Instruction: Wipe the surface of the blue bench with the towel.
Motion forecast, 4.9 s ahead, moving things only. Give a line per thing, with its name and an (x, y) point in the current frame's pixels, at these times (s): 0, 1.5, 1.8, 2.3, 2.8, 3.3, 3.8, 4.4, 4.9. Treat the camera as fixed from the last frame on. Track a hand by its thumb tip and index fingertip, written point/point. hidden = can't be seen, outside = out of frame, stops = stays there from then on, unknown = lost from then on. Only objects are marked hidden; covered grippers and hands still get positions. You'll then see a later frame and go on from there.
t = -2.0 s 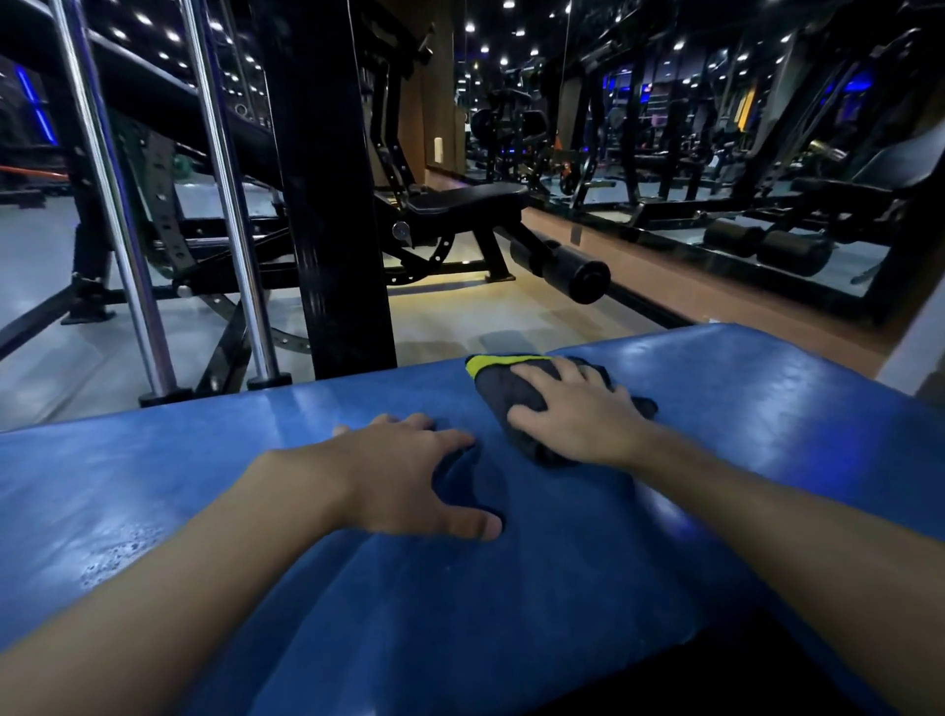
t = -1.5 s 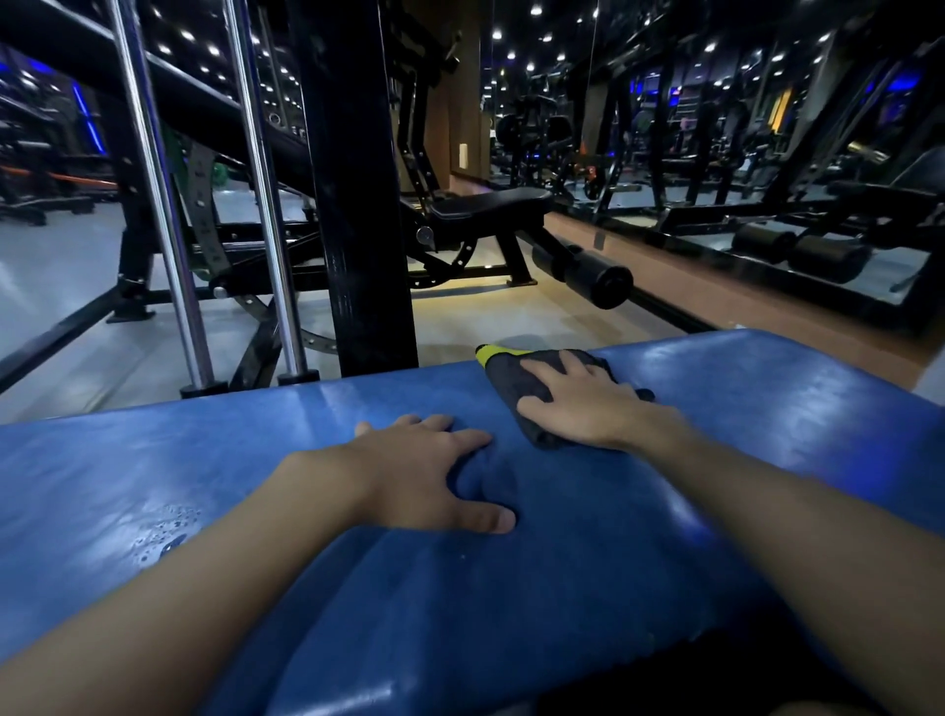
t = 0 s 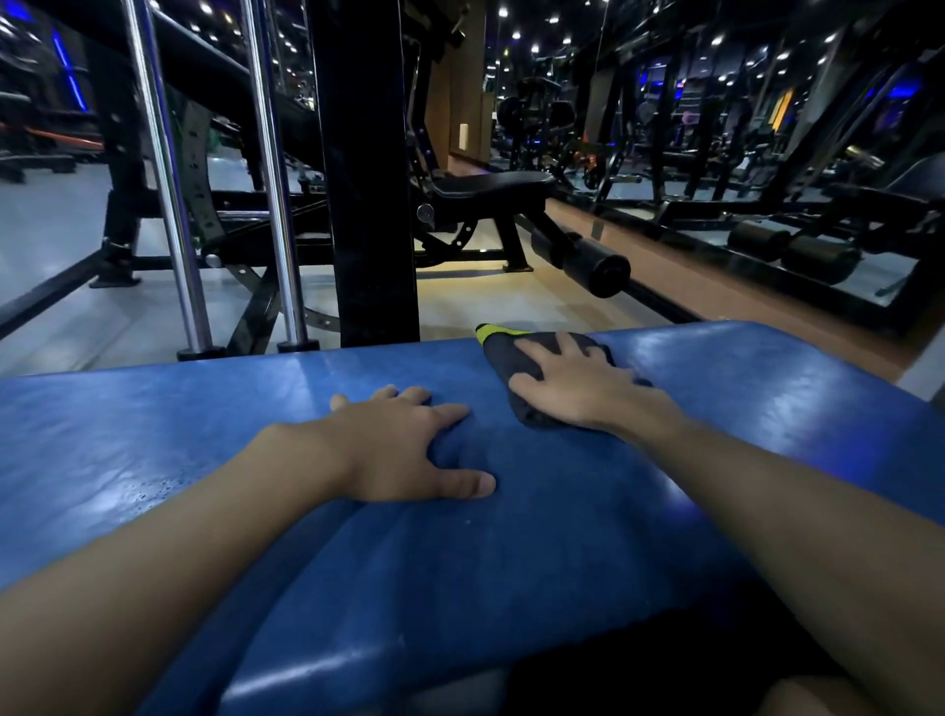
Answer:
dark gray and yellow towel: (549, 371) (540, 393) (603, 505) (535, 407) (494, 352) (540, 475) (524, 459) (470, 353) (509, 476)
left hand: (495, 483)/(471, 404) (468, 491)/(446, 408) (443, 495)/(421, 439) (438, 501)/(417, 433) (436, 503)/(417, 435) (430, 495)/(409, 430) (416, 475)/(399, 423) (404, 478)/(389, 421) (386, 477)/(376, 437)
right hand: (514, 375)/(516, 339) (504, 402)/(501, 359) (550, 522)/(545, 437) (487, 405)/(490, 365) (451, 353)/(457, 326) (492, 487)/(482, 417) (466, 458)/(468, 402) (425, 352)/(431, 325) (461, 485)/(453, 419)

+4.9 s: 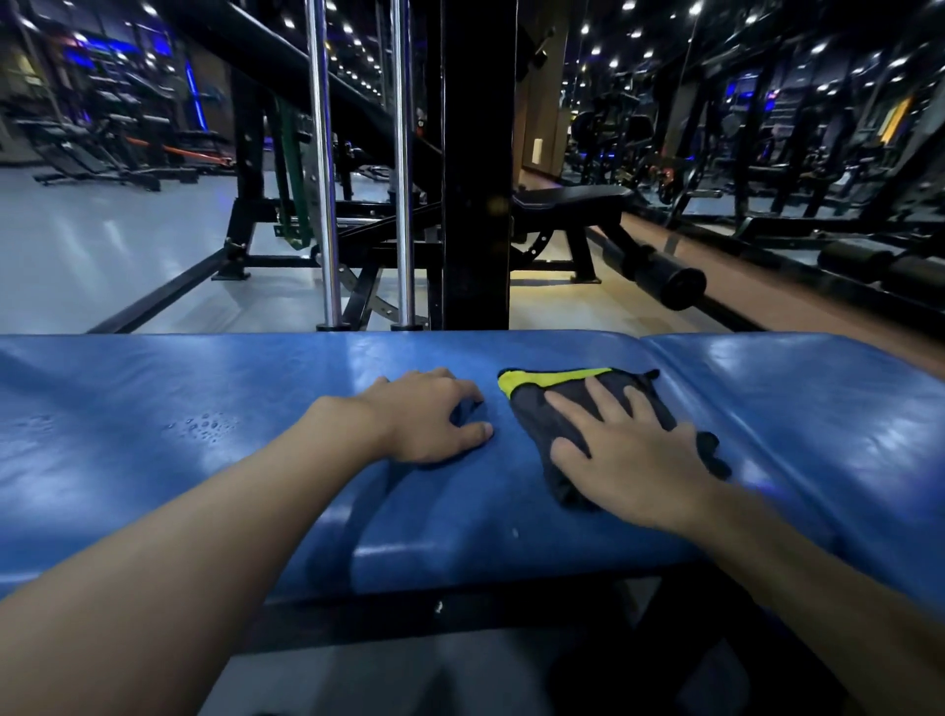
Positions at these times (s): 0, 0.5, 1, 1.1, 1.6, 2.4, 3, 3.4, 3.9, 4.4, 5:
dark gray and yellow towel: (595, 433) (596, 447) (545, 351) (544, 345) (552, 377) (558, 421) (523, 341) (526, 378) (541, 452) (519, 359) (513, 370)
left hand: (493, 425)/(480, 398) (486, 431)/(468, 395) (480, 426)/(467, 389) (480, 425)/(467, 389) (474, 422)/(465, 390) (452, 429)/(448, 385) (442, 409)/(441, 383) (439, 410)/(439, 383) (436, 414)/(436, 384) (431, 425)/(434, 391) (413, 426)/(421, 391)
right hand: (556, 434)/(548, 385) (538, 444)/(546, 391) (502, 344)/(511, 323) (498, 337)/(507, 318) (516, 377)/(517, 346) (505, 417)/(517, 376) (476, 333)/(489, 316) (490, 382)/(495, 349) (493, 460)/(526, 396) (479, 357)/(492, 334) (477, 373)/(489, 341)

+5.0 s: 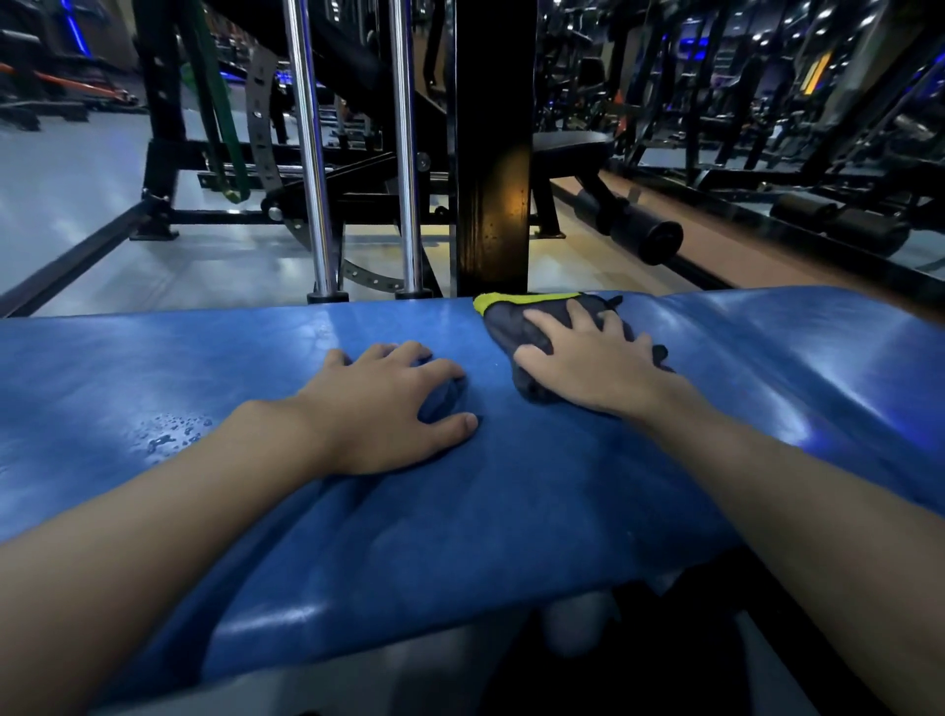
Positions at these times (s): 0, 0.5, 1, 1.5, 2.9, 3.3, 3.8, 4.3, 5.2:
dark gray and yellow towel: (561, 341) (610, 459) (564, 374) (519, 306) (510, 327) (502, 317) (551, 447) (530, 420) (485, 361)
left hand: (478, 417)/(466, 371) (462, 440)/(447, 393) (454, 416)/(435, 367) (435, 410)/(422, 368) (425, 433)/(410, 381) (427, 433)/(407, 383) (413, 423)/(397, 379) (405, 438)/(390, 381) (398, 431)/(387, 385)
right hand: (525, 347)/(527, 309) (559, 478)/(571, 398) (513, 375)/(513, 334) (465, 301)/(476, 279) (459, 325)/(466, 297) (456, 316)/(459, 292) (501, 469)/(494, 393) (474, 417)/(481, 362) (442, 370)/(444, 325)

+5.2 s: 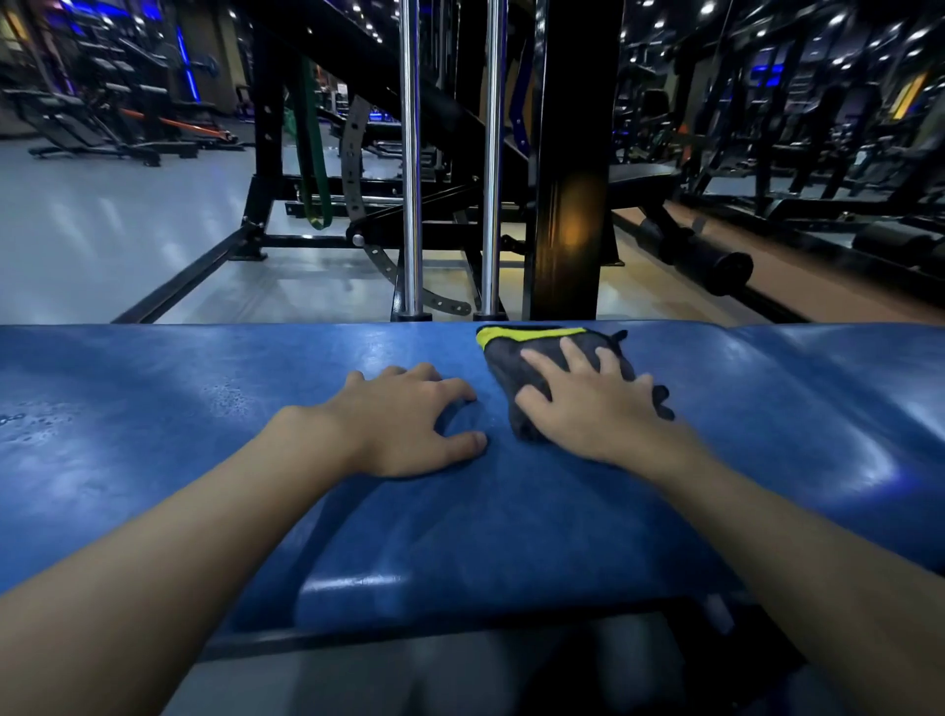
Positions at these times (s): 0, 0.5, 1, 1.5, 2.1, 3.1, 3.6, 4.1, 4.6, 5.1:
dark gray and yellow towel: (563, 379) (600, 469) (606, 458) (582, 376) (570, 456) (526, 390) (514, 372) (535, 497) (501, 401) (486, 363)
left hand: (488, 435)/(474, 395) (546, 413)/(489, 417) (525, 397)/(516, 325) (509, 397)/(555, 310) (633, 399)/(606, 367) (591, 353)/(565, 325) (575, 339)/(551, 315) (638, 482)/(592, 407) (568, 370)/(543, 334) (545, 345)/(519, 318)
right hand: (524, 385)/(524, 346) (584, 409)/(578, 365) (594, 416)/(592, 387) (636, 399)/(616, 342) (687, 407)/(674, 390) (630, 383)/(616, 354) (638, 383)/(618, 350) (636, 381)/(610, 381) (611, 393)/(592, 368) (614, 393)/(599, 357)

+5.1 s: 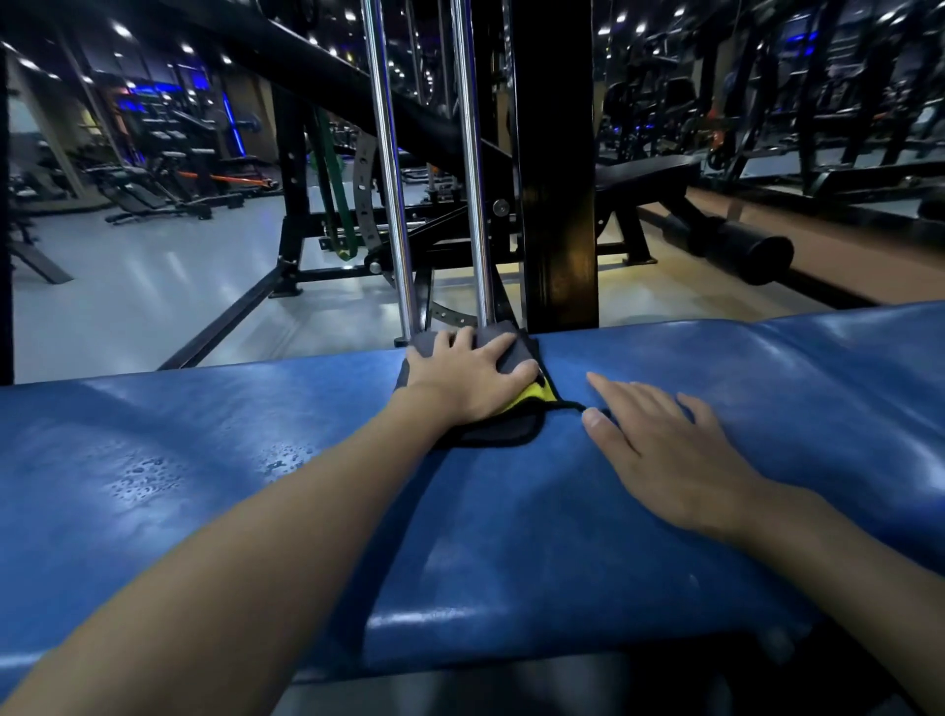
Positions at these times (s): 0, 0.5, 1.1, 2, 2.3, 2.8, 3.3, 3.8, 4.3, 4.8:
dark gray and yellow towel: (475, 384) (464, 545) (453, 374) (428, 529) (433, 413) (432, 385) (400, 547) (414, 410) (412, 390) (381, 536)
left hand: (532, 361)/(509, 335) (577, 560)/(539, 446) (513, 352)/(489, 326) (541, 536)/(500, 431) (507, 399)/(481, 355) (500, 378)/(476, 343) (509, 569)/(480, 456) (487, 398)/(466, 356) (481, 386)/(463, 348) (486, 548)/(459, 445)
right hand: (595, 411)/(586, 370) (590, 412)/(586, 389) (580, 420)/(561, 396) (572, 397)/(565, 415) (550, 417)/(543, 386) (553, 413)/(554, 374) (552, 415)/(551, 383) (522, 420)/(523, 382) (525, 414)/(534, 378) (526, 415)/(531, 381)

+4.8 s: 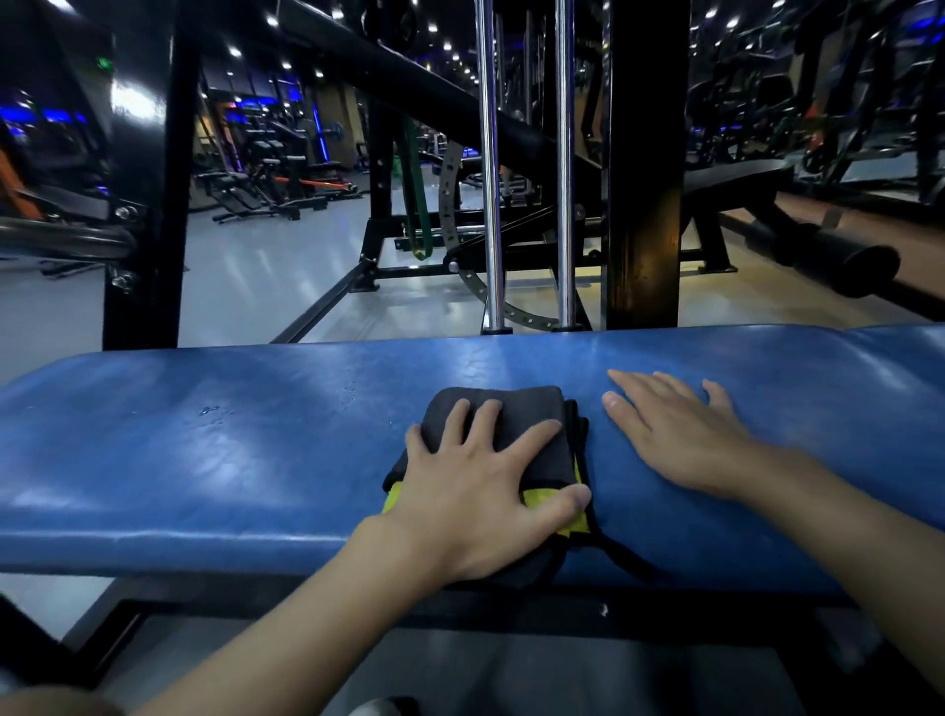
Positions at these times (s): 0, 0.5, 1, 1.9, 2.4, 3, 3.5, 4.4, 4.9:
dark gray and yellow towel: (490, 477) (488, 401) (486, 372) (471, 441) (483, 356) (450, 476) (456, 440) (445, 428) (430, 480)
left hand: (580, 491)/(554, 413) (553, 395)/(534, 354) (548, 374)/(531, 340) (543, 440)/(529, 381) (541, 349)/(524, 322) (524, 500)/(517, 420) (524, 427)/(512, 378) (509, 429)/(502, 382) (504, 477)/(493, 407)
right hand: (611, 394)/(613, 368) (577, 399)/(573, 374) (577, 396)/(577, 369) (569, 382)/(572, 366) (566, 393)/(568, 368) (570, 392)/(574, 368) (549, 381)/(553, 363) (549, 388)/(556, 365) (538, 377)/(542, 364)

